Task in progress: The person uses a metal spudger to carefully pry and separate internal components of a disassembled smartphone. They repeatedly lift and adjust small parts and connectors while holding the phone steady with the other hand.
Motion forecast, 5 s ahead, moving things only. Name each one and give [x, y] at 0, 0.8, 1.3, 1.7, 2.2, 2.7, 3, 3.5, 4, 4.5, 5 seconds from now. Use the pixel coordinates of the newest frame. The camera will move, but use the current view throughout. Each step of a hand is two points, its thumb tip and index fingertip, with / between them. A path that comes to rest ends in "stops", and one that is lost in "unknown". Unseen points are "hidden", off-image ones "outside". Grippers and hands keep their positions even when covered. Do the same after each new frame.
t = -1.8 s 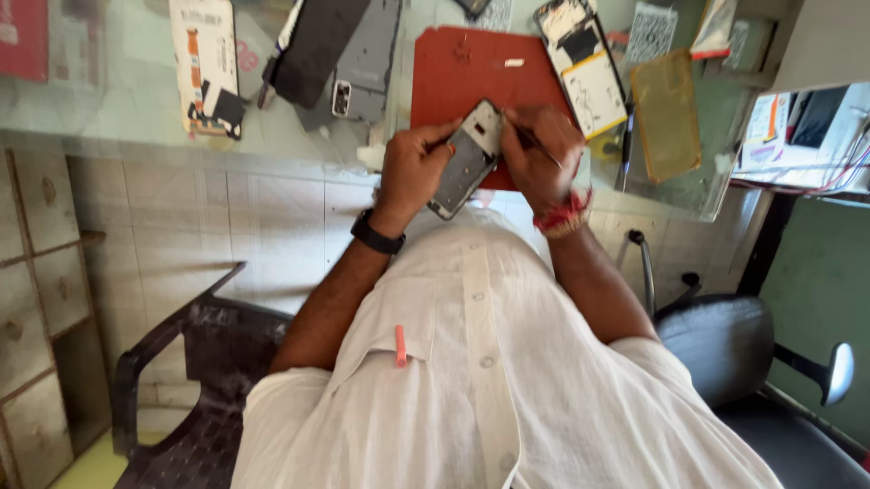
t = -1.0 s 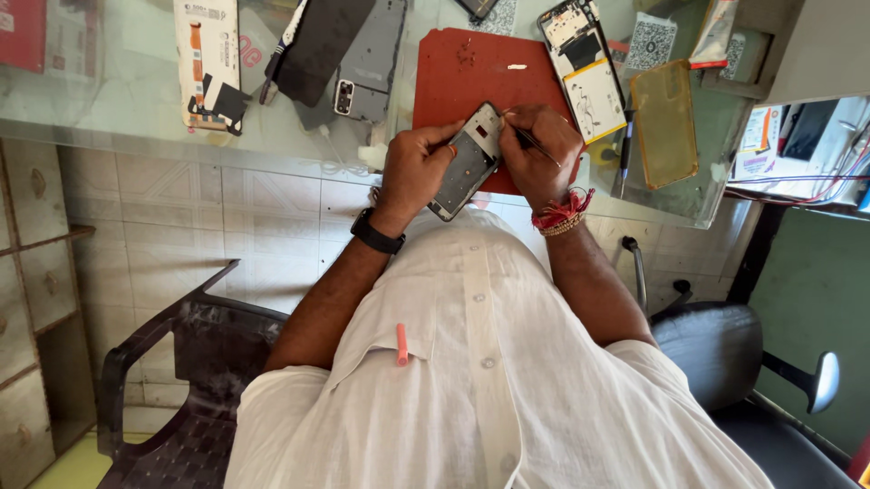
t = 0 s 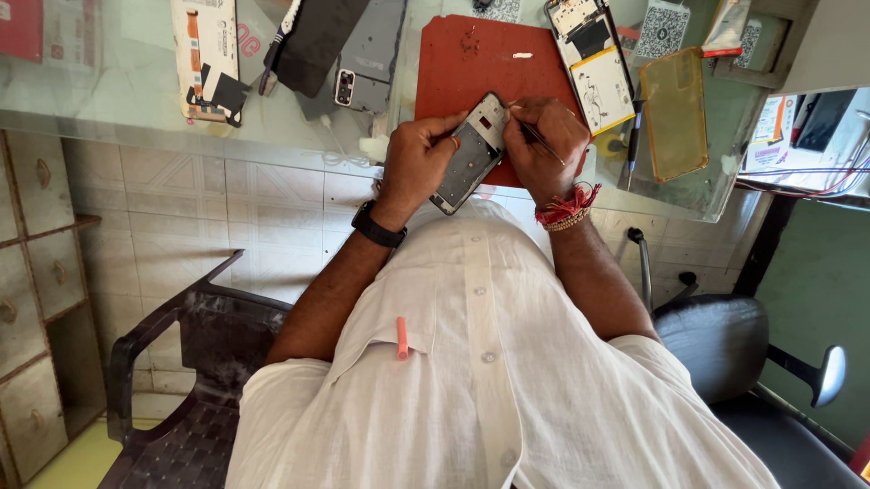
metal spudger: [540, 140] [537, 140] [534, 141] [533, 134] [521, 146] [530, 137] [528, 138] [524, 143] [523, 145] [525, 145] [527, 136]
right hand: [513, 114]/[518, 112] [509, 114]/[516, 113] [507, 112]/[512, 112] [504, 108]/[508, 108] [491, 121]/[499, 121] [500, 112]/[505, 113] [499, 113]/[504, 114] [493, 119]/[500, 118] [492, 122]/[499, 123] [492, 123]/[498, 123] [496, 117]/[502, 116]

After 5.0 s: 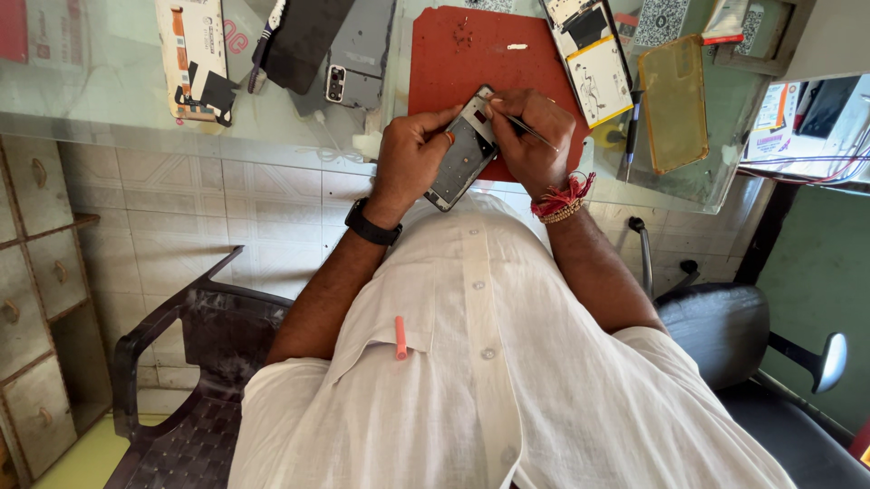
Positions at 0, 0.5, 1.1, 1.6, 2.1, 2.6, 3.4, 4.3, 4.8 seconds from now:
gray smartphone frame: [461, 149] [464, 148] [462, 147] [467, 147] [467, 146] [470, 145] [456, 121] [472, 149] [469, 152]
metal spudger: [523, 126] [525, 125] [518, 128] [543, 81] [541, 89] [549, 121] [565, 125] [509, 111] [503, 112]
right hand: [492, 106]/[498, 106] [496, 101]/[504, 104] [490, 110]/[498, 110] [501, 78]/[508, 78] [503, 79]/[509, 82] [519, 103]/[527, 104] [532, 105]/[545, 103] [480, 101]/[479, 93] [474, 103]/[475, 94]

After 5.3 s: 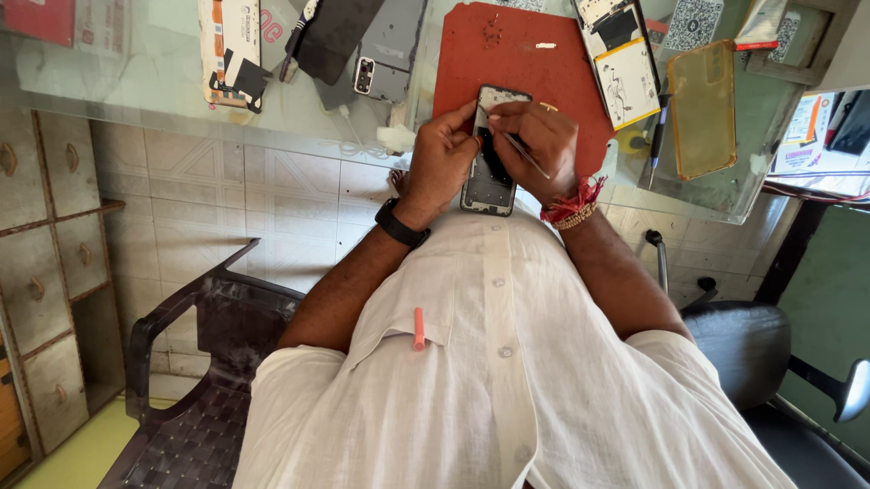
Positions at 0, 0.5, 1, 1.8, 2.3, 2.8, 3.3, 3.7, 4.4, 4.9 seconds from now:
metal spudger: [519, 149] [521, 149] [532, 123] [505, 134] [506, 135] [521, 118] [511, 130] [506, 133] [518, 121] [525, 113]
right hand: [493, 126]/[499, 124] [497, 141]/[501, 138] [501, 111]/[504, 104] [475, 122]/[476, 116] [475, 124]/[477, 117] [486, 106]/[490, 102] [484, 119]/[485, 113] [478, 122]/[478, 115] [483, 111]/[487, 105] [485, 104]/[492, 102]

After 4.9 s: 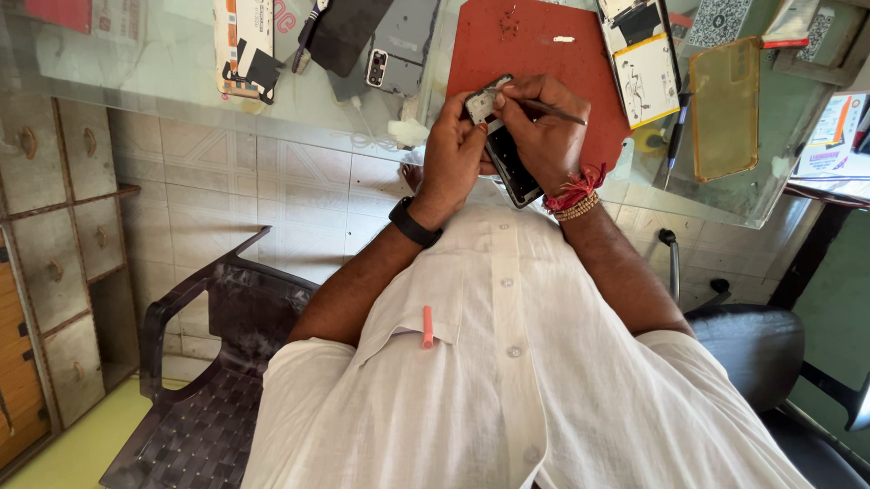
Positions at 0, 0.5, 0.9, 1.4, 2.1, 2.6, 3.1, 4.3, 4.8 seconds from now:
metal spudger: [544, 107] [551, 100] [547, 116] [534, 120] [533, 117] [532, 114] [528, 121] [532, 118] [535, 109]
left hand: [482, 128]/[483, 96] [484, 125]/[483, 96] [469, 114]/[470, 113] [472, 123]/[472, 101] [470, 122]/[475, 112] stops
right hand: [502, 96]/[509, 94] [511, 87]/[517, 84] [510, 105]/[514, 99] [496, 114]/[501, 108] [495, 109]/[499, 105] [494, 105]/[499, 103] [493, 117]/[497, 110] [495, 112]/[497, 107] [495, 102]/[500, 100]

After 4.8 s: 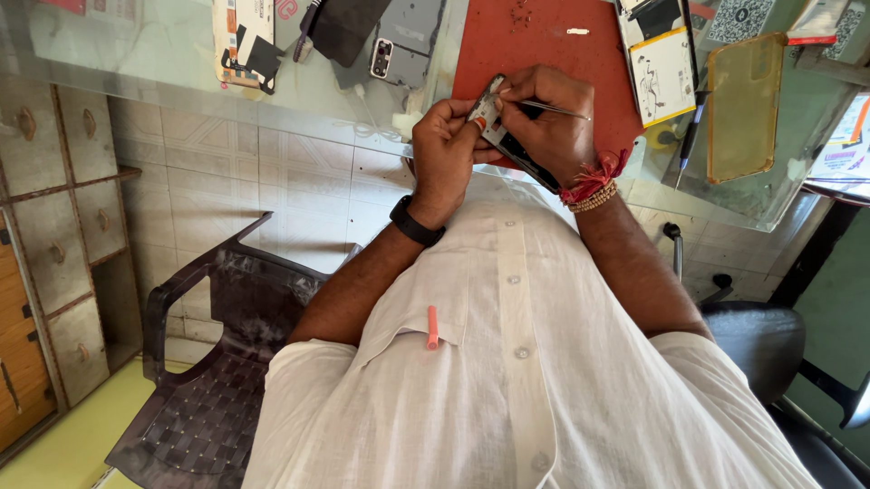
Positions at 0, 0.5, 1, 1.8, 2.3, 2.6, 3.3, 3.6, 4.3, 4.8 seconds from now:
metal spudger: [545, 107] [540, 114] [544, 108] [549, 103] [538, 115] [528, 125] [540, 113] [536, 115] [545, 106] [541, 108]

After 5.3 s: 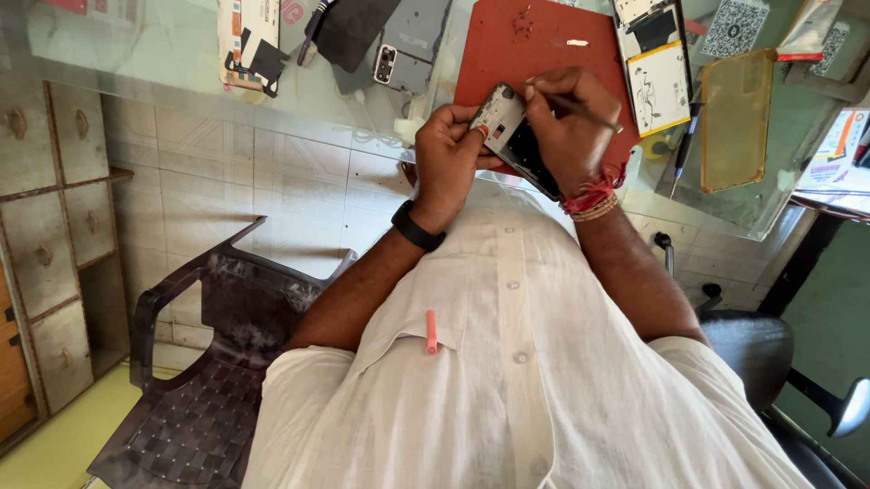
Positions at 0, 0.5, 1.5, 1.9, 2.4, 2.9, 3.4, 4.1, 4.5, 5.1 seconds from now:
gray smartphone frame: [523, 141] [516, 121] [542, 115] stops
metal spudger: [578, 110] [538, 160] [565, 144] [536, 133] [531, 132] [530, 137] [532, 139] stops
right hand: [531, 85]/[539, 86] [504, 131]/[509, 111] [534, 103]/[527, 69] [503, 112]/[515, 102] [505, 122]/[505, 112] [503, 123]/[507, 118] [502, 113]/[505, 108] [504, 117]/[506, 115] [504, 115]/[507, 115] [514, 110]/[516, 110]

